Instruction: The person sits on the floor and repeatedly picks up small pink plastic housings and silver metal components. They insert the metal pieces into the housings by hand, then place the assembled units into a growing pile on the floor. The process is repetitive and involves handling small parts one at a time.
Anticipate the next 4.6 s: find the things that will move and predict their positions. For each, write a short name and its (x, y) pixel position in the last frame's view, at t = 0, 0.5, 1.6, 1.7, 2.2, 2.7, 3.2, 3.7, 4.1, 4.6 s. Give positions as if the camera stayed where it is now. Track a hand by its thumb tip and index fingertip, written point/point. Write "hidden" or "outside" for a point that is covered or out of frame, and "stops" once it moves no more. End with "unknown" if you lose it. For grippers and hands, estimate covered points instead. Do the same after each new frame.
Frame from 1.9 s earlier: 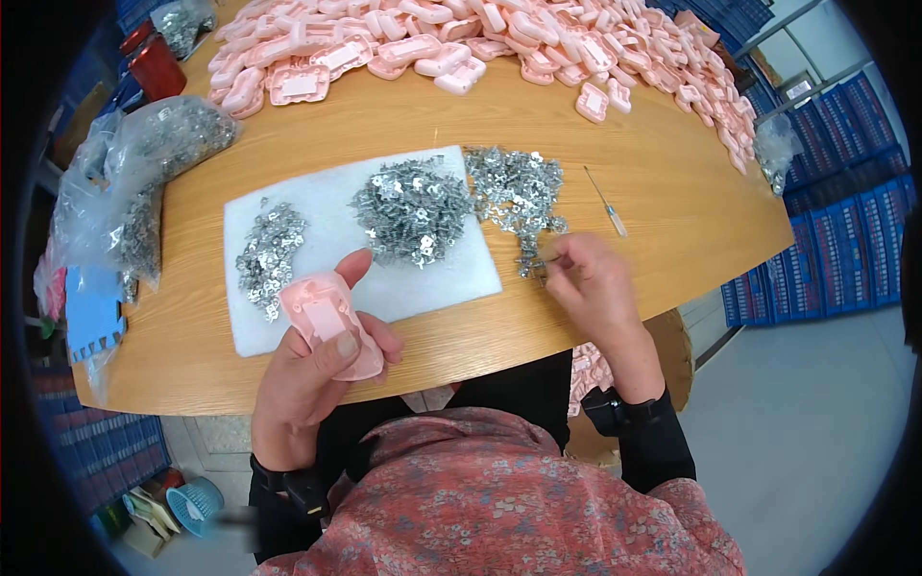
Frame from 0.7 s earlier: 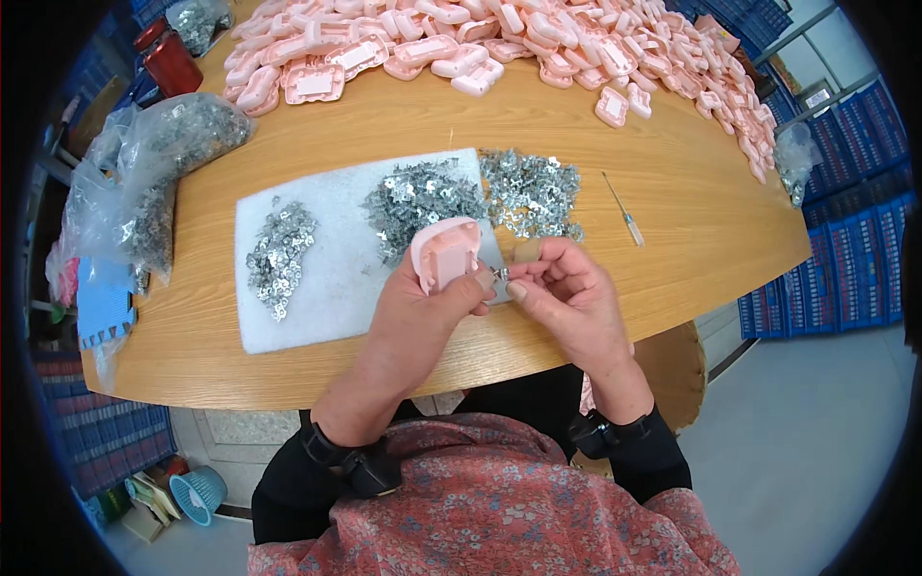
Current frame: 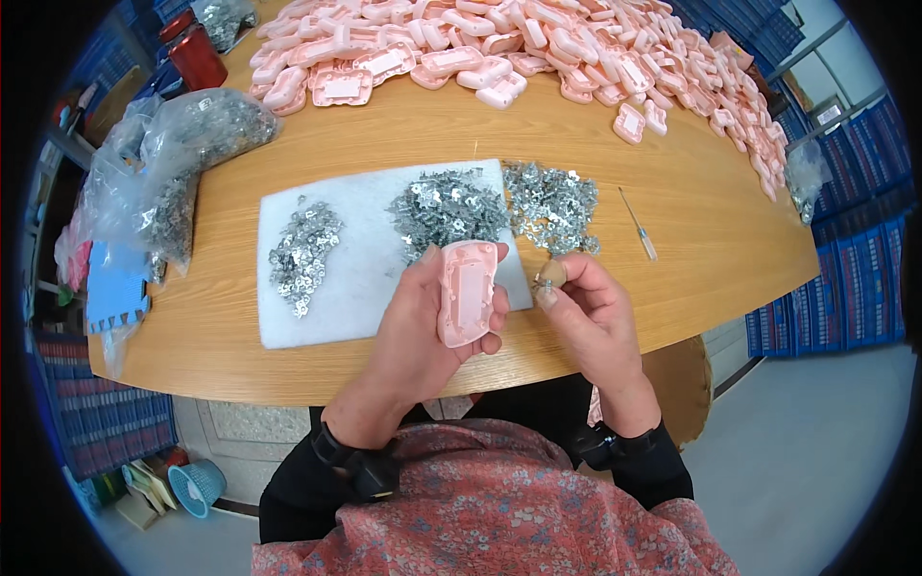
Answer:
pink plastic housing: (468, 292) (483, 290) (476, 310) (478, 311) (484, 312) (484, 317) (468, 320) (421, 310) (420, 304) (498, 295)
small silver metal contact: (545, 287) (522, 304) (499, 290) (499, 289) (506, 296) hidden hidden hidden hidden hidden
left hand: (444, 248)/(498, 264) (493, 296)/(490, 242) (463, 278)/(482, 258) (464, 277)/(483, 258) (467, 284)/(486, 264) (461, 290)/(474, 256) (455, 286)/(470, 278) (425, 267)/(466, 273) (422, 262)/(455, 257) (451, 322)/(457, 263)
right hand: (543, 295)/(544, 285) (521, 314)/(515, 310) (509, 292)/(518, 289) (509, 293)/(520, 292) (508, 283)/(524, 277) (501, 277)/(494, 267) (507, 287)/(502, 269) (478, 306)/(475, 284) (450, 362)/(449, 336) (533, 316)/(538, 288)

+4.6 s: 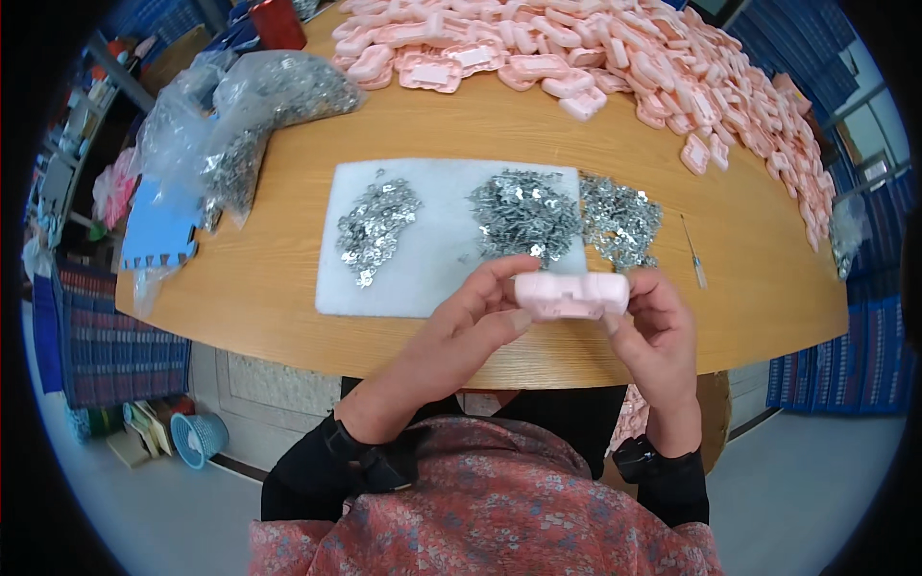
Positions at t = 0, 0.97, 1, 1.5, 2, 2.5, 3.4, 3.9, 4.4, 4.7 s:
pink plastic housing: (571, 295) (408, 285) (411, 283) (416, 263) (437, 269) (439, 292) (451, 304) (459, 308) stops
small silver metal contact: hidden hidden hidden (457, 263) (477, 289) (488, 269) (467, 273) (461, 279) (460, 279) (475, 275)
left hand: (523, 314)/(534, 259) (424, 281)/(431, 247) (432, 279)/(437, 245) (448, 266)/(439, 221) (471, 295)/(468, 242) (404, 240)/(471, 244) (417, 250)/(485, 252) (431, 255)/(492, 265) stops
right hand: (599, 320)/(607, 295) (477, 272)/(467, 260) (477, 275)/(469, 263) (487, 312)/(476, 290) (490, 291)/(496, 290) (497, 274)/(504, 267) (483, 281)/(486, 271) (474, 282)/(480, 274) (476, 285)/(477, 276) (490, 280)/(498, 268)

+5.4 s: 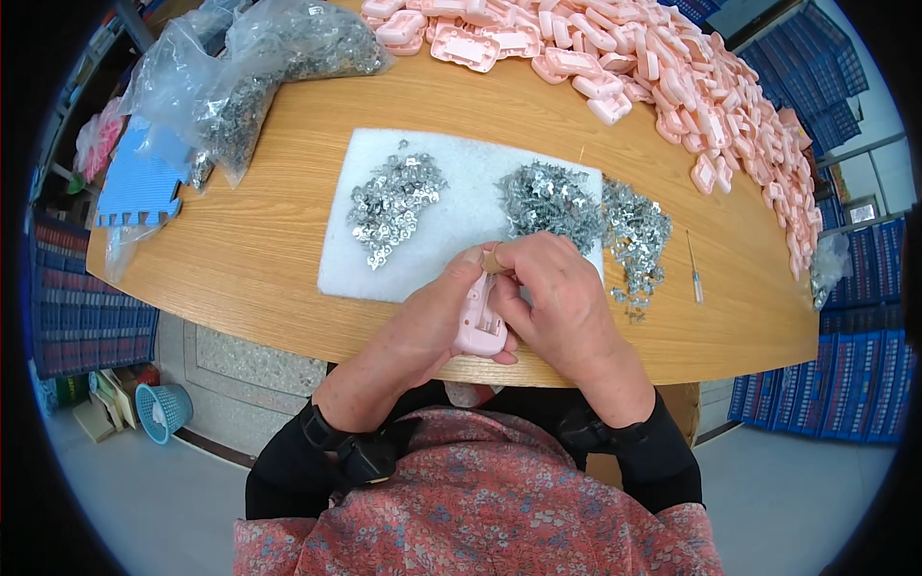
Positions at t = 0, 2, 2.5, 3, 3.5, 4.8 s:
left hand: (469, 245)/(517, 280) (483, 255)/(518, 257) (482, 255)/(512, 253) (484, 263)/(515, 253) (486, 264)/(514, 254) (470, 247)/(520, 251)
right hand: (506, 280)/(502, 262) (510, 284)/(502, 267) (509, 297)/(516, 270) (512, 295)/(507, 260) (515, 295)/(528, 269) (529, 281)/(547, 257)

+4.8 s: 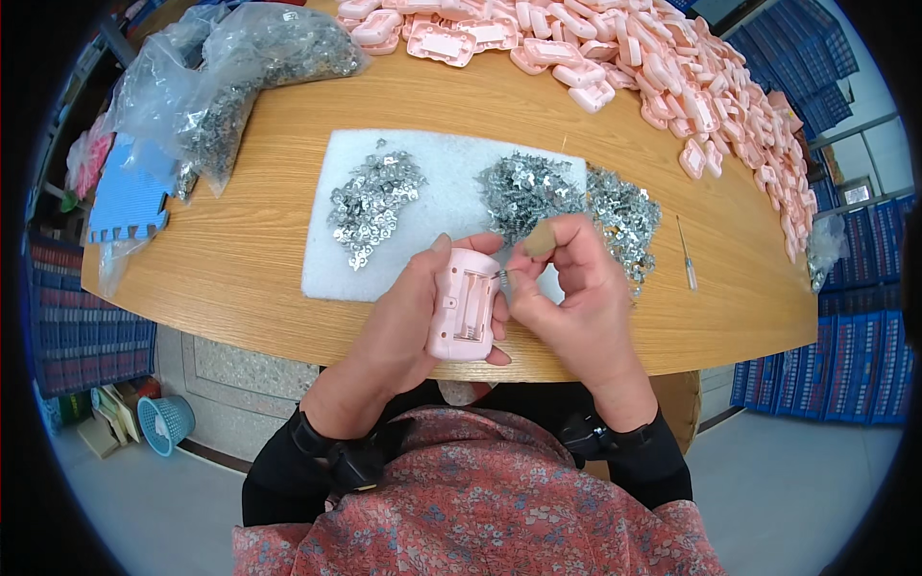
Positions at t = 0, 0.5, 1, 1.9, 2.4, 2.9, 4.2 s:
pink plastic housing: (465, 304) (472, 313) (480, 320) (493, 332) (446, 308) (445, 311) (488, 349)
left hand: (450, 243)/(502, 244) (459, 251)/(505, 257) (464, 252)/(507, 261) (484, 306)/(501, 281) (453, 270)/(494, 269) (454, 274)/(501, 274) (480, 318)/(481, 252)
right hand: (511, 274)/(529, 249) (497, 286)/(500, 271) (507, 280)/(503, 264) (507, 289)/(518, 256) (496, 291)/(501, 261) (490, 292)/(490, 260) (516, 300)/(508, 263)

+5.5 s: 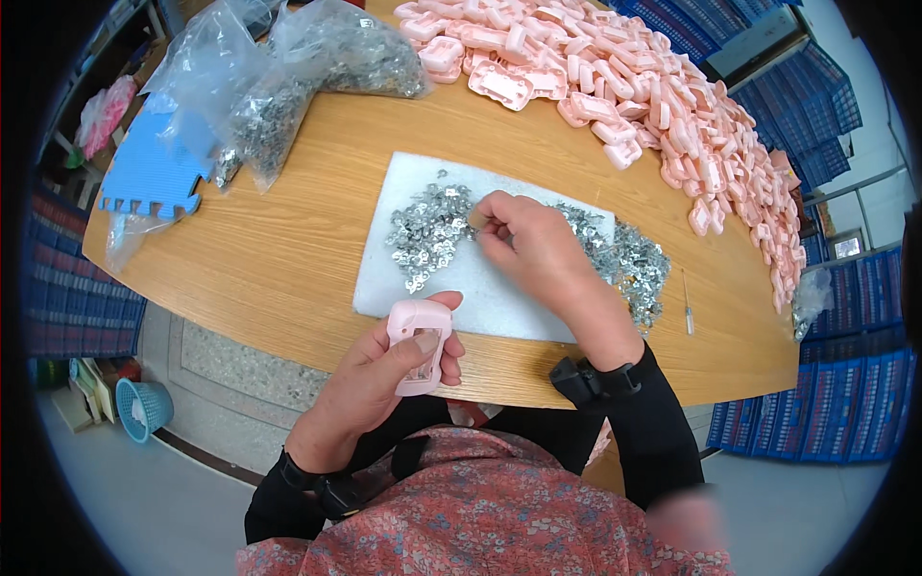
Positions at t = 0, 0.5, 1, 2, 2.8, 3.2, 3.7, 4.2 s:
pink plastic housing: (418, 346) (416, 346) (418, 345) (439, 302) (445, 291) (467, 327) (475, 335) (482, 338)
small silver metal contact: hidden hidden hidden (477, 284) (494, 296) (490, 300) hidden hidden
left hand: (432, 337)/(454, 302) (431, 337)/(453, 301) (431, 336)/(454, 300) (465, 289)/(466, 249) (481, 288)/(471, 244) (435, 269)/(498, 293) (464, 280)/(506, 304) (467, 279)/(503, 283)
right hand: (491, 239)/(487, 222) (481, 243)/(477, 227) (476, 243)/(468, 229) (491, 284)/(492, 256) (507, 297)/(510, 266) (507, 305)/(510, 281) (508, 311)/(507, 295) (513, 311)/(519, 297)

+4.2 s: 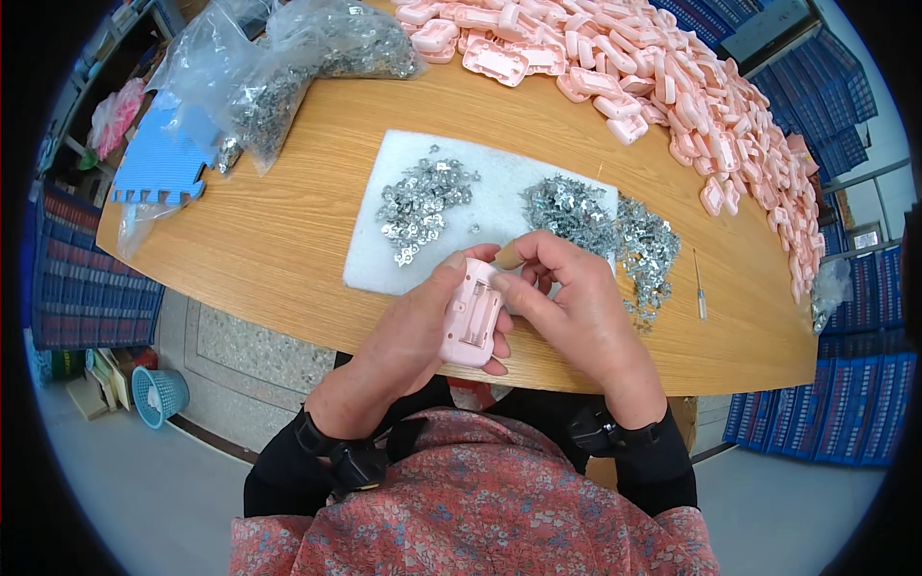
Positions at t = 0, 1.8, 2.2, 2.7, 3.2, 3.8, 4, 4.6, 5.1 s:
pink plastic housing: (473, 312) (474, 329) (481, 324) (610, 375) hidden hidden hidden hidden hidden
heap of pink plastic housings: (653, 72) (653, 72) (653, 72) (653, 72) (653, 72) (622, 62) (609, 59) (604, 60) (614, 57)
left hand: (454, 250)/(497, 257) (497, 299)/(523, 306) (495, 284)/(539, 284) (590, 332)/(602, 341) (606, 319)/(604, 315) (544, 81)/(555, 16) (540, 92)/(548, 43) (523, 115)/(536, 71) (491, 106)/(526, 86)
right hand: (501, 283)/(509, 269) (516, 310)/(518, 298) (542, 311)/(529, 279) (652, 365)/(643, 353) (709, 412)/(713, 403) (681, 119)/(710, 107) (664, 101)/(686, 88) (630, 118)/(640, 83) (627, 130)/(629, 109)

